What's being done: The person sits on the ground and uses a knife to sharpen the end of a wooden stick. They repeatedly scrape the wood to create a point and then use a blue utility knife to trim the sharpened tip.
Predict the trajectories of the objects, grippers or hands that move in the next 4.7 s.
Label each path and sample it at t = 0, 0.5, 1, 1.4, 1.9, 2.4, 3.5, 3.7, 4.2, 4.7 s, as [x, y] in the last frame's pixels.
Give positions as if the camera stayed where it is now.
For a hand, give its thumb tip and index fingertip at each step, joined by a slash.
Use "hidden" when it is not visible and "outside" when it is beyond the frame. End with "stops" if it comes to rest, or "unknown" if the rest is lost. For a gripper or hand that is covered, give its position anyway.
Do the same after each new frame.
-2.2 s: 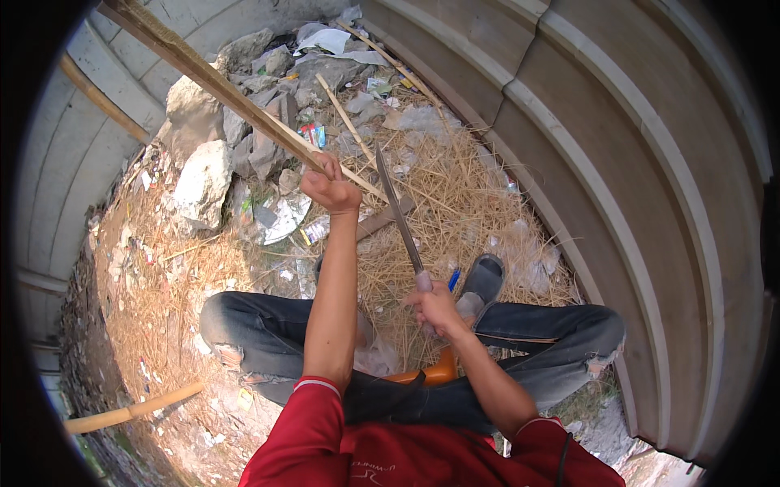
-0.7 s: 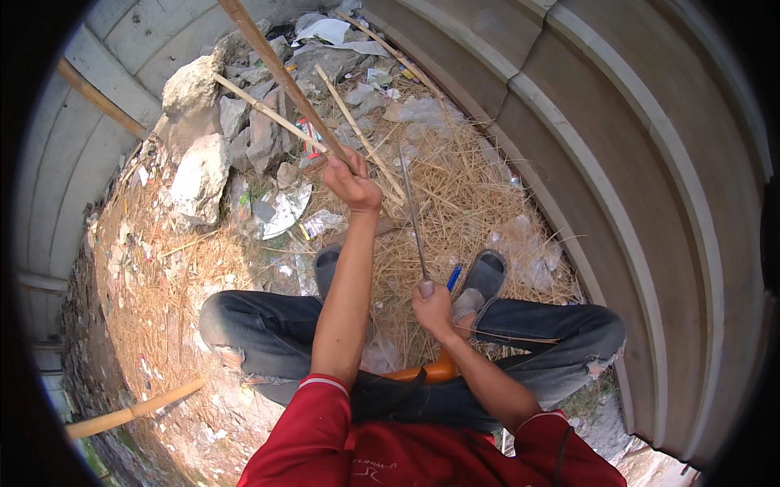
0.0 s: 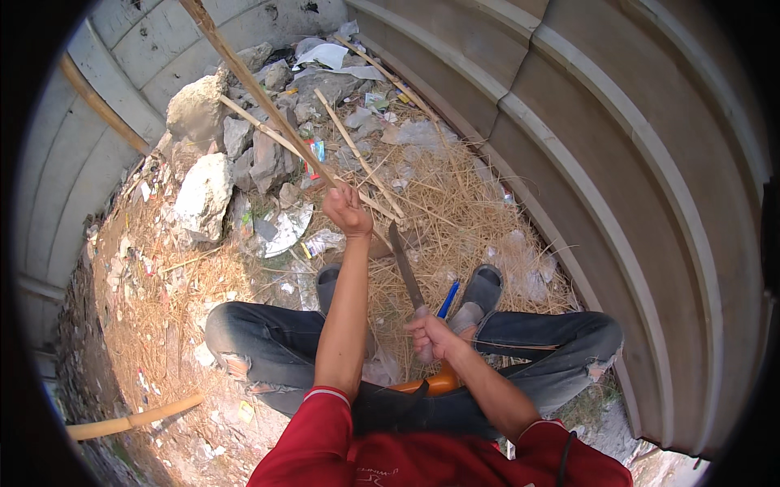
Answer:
long flat bamboo stick: [290, 136] [295, 135] [292, 141] [304, 125] [306, 131] [293, 139] [344, 127] [332, 131] [298, 131] [308, 126]
machete: [411, 286] [460, 190] [427, 229] [415, 270] [488, 170] [438, 205] [414, 271] [429, 232] [429, 269] [415, 261]
left hand: [327, 189]/[347, 198] [338, 181]/[354, 187] [328, 181]/[346, 183] [345, 177]/[359, 183] [349, 176]/[363, 185] [336, 169]/[351, 186] [373, 165]/[377, 175] [364, 161]/[370, 174] [344, 172]/[357, 188] [353, 162]/[363, 175]
right hand: [413, 323]/[413, 324] [416, 276]/[431, 288] [411, 285]/[426, 293] [416, 306]/[423, 311] [430, 252]/[437, 266] [422, 274]/[426, 286] [421, 295]/[419, 316] [435, 266]/[421, 296] [439, 279]/[424, 304] [425, 288]/[419, 303]

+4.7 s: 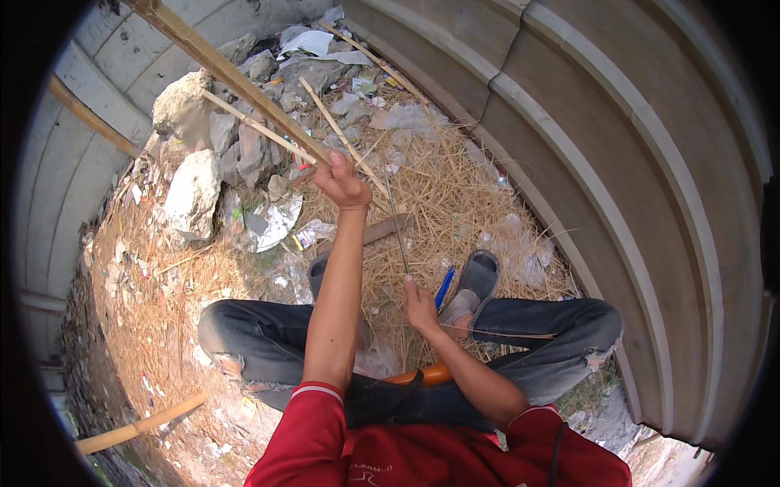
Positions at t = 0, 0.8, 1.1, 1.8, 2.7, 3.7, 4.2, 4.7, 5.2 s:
long flat bamboo stick: [280, 119] [241, 175] [216, 191] [244, 148] [308, 106] [260, 130] [239, 138] [241, 138] [230, 151]
machete: [403, 250] [415, 268] [435, 251] [448, 264] [422, 232] [404, 244] [391, 270] [389, 276] [394, 279]
left hand: [330, 153]/[342, 165] [294, 174]/[311, 196] [246, 186]/[274, 199] [279, 157]/[291, 165] [344, 153]/[336, 159] [309, 164]/[310, 168] [292, 173]/[297, 178] [291, 174]/[296, 179] [279, 178]/[286, 182]
right hand: [415, 277]/[411, 293] [416, 280]/[413, 301] [434, 259]/[426, 279] [444, 283]/[445, 299] [422, 285]/[427, 294] [400, 291]/[408, 296] [398, 305]/[402, 310] [396, 315]/[401, 323] [395, 317]/[397, 323]

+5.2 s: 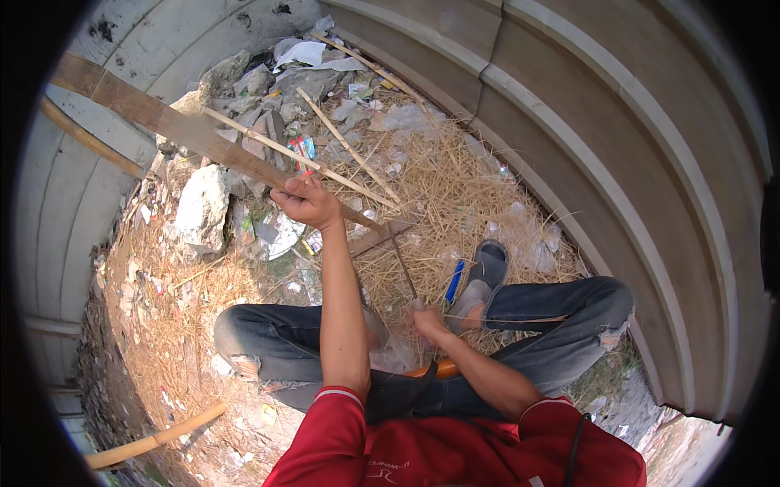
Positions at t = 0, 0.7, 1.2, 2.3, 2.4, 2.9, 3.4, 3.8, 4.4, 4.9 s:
long flat bamboo stick: [238, 158] [243, 145] [265, 130] [270, 141] [267, 142] [256, 150] [242, 159] [236, 168] [231, 182] [242, 181]
machete: [406, 275] [417, 273] [408, 256] [415, 259] [422, 220] [399, 236] [397, 265] [386, 266] [448, 247] [453, 257]
left hand: [286, 180]/[294, 184] [289, 173]/[307, 161] [313, 159]/[331, 166] [319, 169]/[337, 186] unknown
right hand: [410, 312]/[412, 319] [417, 305]/[416, 309] [407, 291]/[414, 298] [428, 273]/[420, 300] [436, 260]/[423, 288] [412, 272]/[411, 294] [405, 286]/[408, 307] [398, 292]/[402, 312] [420, 276]/[427, 272] outside

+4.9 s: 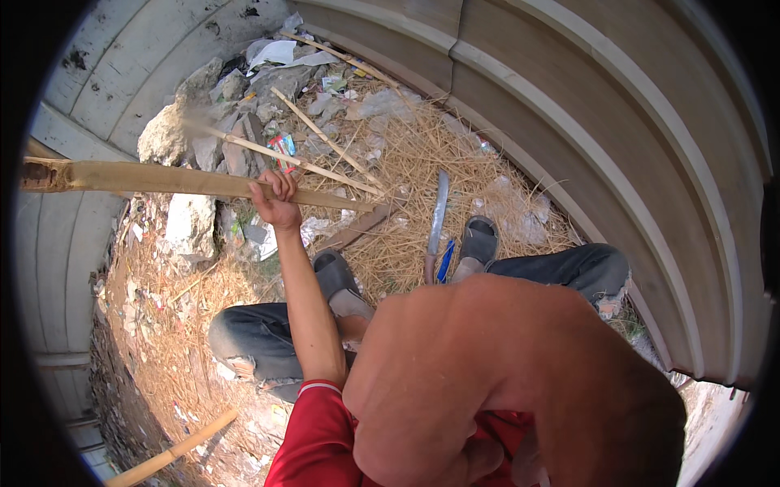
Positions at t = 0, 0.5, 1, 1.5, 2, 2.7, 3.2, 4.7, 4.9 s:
long flat bamboo stick: [219, 184] [220, 185] [220, 183] [214, 259] [336, 194] [358, 184] [386, 193] [350, 95] [336, 101]
blue utility knife: [445, 261] [445, 261] [445, 261] [446, 249] [477, 108] [384, 71] [430, 56] [347, 101] [350, 142]
left hand: [245, 184]/[275, 193] [243, 185]/[272, 193] [249, 182]/[278, 190] [239, 240]/[269, 231] [294, 223]/[294, 203] [352, 209]/[388, 172] [429, 347]/[408, 327] [390, 202]/[391, 205] [385, 199]/[384, 205]
right hand: outside outside [421, 221]/[419, 215] [438, 255]/[445, 247] [462, 104]/[456, 99] [360, 100]/[381, 112] [413, 42]/[416, 65] [373, 127]/[391, 126] [379, 165]/[397, 160]

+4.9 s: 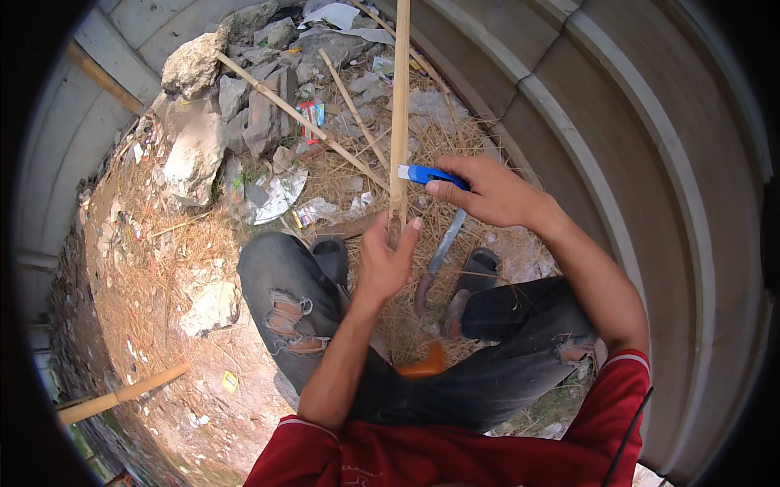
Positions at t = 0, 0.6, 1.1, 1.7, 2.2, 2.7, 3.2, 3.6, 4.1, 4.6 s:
long flat bamboo stick: [401, 97] [387, 108] [413, 118] [354, 111] [336, 149] [293, 127] [393, 28] [428, 31] [426, 31] [418, 37]
blue utility knife: [433, 178] [411, 208] [502, 83] [413, 162] [389, 179] [432, 127] [464, 100] [479, 105] [473, 112] [467, 114]
left hand: [419, 223]/[413, 226] [393, 229]/[387, 223] [405, 257]/[398, 240] [375, 234]/[359, 214] [292, 238]/[283, 216] [205, 105]/[186, 80] outside outside outside outside
right hand: [431, 190]/[446, 187] [399, 217]/[433, 213] [499, 89]/[518, 125] [400, 180]/[409, 158] [391, 195]/[387, 162] [416, 143]/[425, 120] [438, 109]/[447, 83] [453, 116]/[460, 92] [447, 121]/[451, 98] [442, 121]/[445, 110]

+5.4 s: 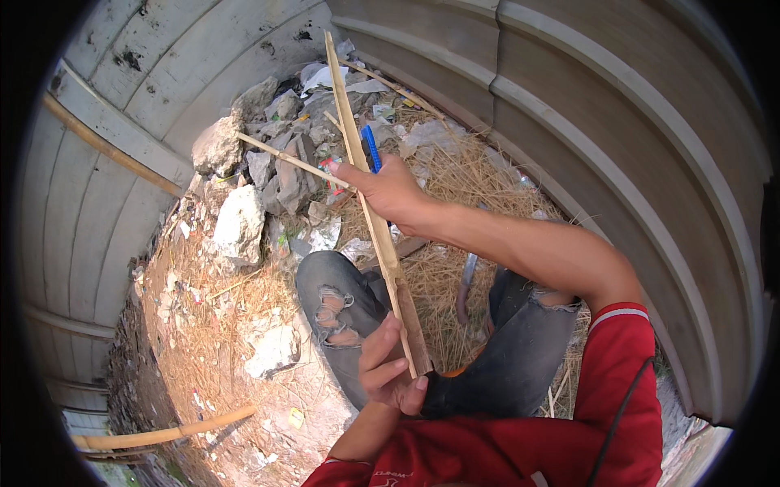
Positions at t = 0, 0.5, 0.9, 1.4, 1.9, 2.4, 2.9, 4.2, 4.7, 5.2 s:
long flat bamboo stick: [372, 213] [326, 170] [359, 216] [436, 226] [455, 234] [449, 238] [449, 236] [464, 257] [460, 256] [473, 225]
blue utility knife: [372, 149] [348, 185] [493, 240] [497, 258] [491, 315] [466, 329] [460, 328] [489, 312] [482, 257] [529, 122]
left hand: [417, 383]/[381, 350] [382, 308]/[394, 292] [415, 361]/[429, 348] [435, 364]/[446, 356] [459, 349]/[460, 331] [453, 343]/[451, 330] [447, 343]/[448, 329] [452, 361]/[458, 352] [450, 370]/[451, 359] [443, 394]/[444, 386]
right hand: [339, 167]/[347, 174] [343, 202]/[349, 198] [498, 230]/[474, 242] [500, 260]/[493, 283] [482, 325]/[491, 321] [458, 340]/[482, 331] [451, 340]/[478, 324] [478, 322]/[501, 316] [472, 261]/[500, 262] [513, 120]/[528, 138]

